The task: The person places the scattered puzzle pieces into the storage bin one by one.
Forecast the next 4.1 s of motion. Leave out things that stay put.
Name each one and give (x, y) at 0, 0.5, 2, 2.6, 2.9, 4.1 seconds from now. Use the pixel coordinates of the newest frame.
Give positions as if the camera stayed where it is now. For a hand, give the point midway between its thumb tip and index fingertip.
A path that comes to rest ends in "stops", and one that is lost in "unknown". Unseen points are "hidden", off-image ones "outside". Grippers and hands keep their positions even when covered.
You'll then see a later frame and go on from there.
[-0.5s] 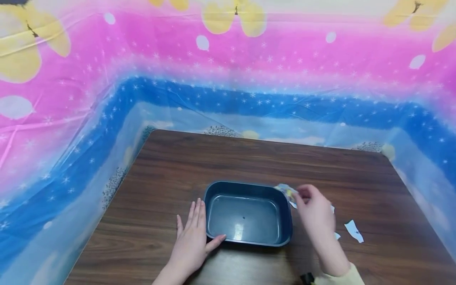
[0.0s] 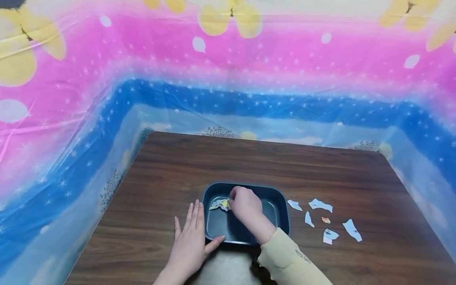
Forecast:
small white paper piece: (294, 205) (294, 205) (245, 207) stops
long arched white paper piece: (321, 205) (321, 205) (321, 205) (321, 205) (317, 202) (263, 201)
right hand: (226, 196) (281, 188) (245, 203) (280, 189) (311, 197) (265, 200)

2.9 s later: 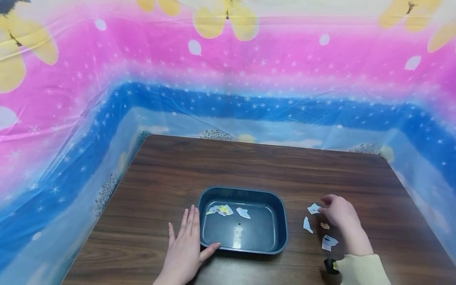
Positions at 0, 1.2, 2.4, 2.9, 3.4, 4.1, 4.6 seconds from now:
long arched white paper piece: (315, 208) (260, 207) (232, 216) (259, 203) (257, 210) (263, 214) (263, 214)
narrow triangular white paper piece: (307, 225) (307, 225) (307, 225) (307, 225) (307, 225) (307, 225) (301, 214)
right hand: (310, 201) (262, 205) (235, 217) (261, 206) (259, 212) (300, 225) (295, 211)

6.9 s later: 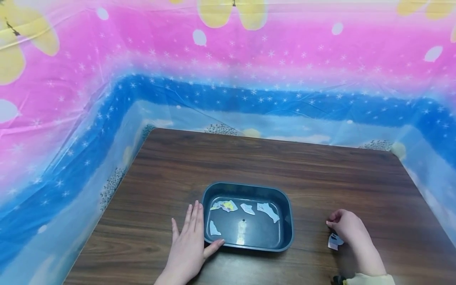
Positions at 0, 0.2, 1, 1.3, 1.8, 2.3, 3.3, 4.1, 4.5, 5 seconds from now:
tiny orange paper piece: (329, 222) (327, 221) (229, 215) (224, 223) stops
notched white paper piece: (334, 241) (334, 241) (334, 241) (334, 241) (334, 241) (337, 241) (262, 213) (241, 232) stops
right hand: (320, 218) (318, 218) (228, 211) (224, 217) (277, 207) (326, 233) (261, 205) (244, 212) (309, 205) (351, 231)

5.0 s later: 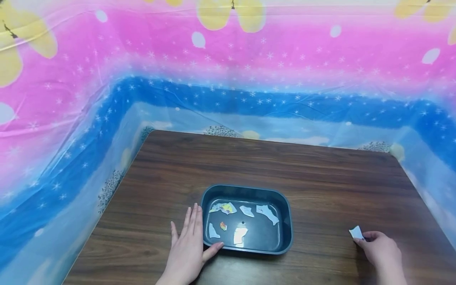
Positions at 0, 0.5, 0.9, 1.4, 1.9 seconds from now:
long white paper piece with dark mark: (358, 234) (337, 214) (264, 212) (256, 227) (255, 229)
right hand: (351, 233) (331, 206) (262, 208) (256, 222) (253, 222)

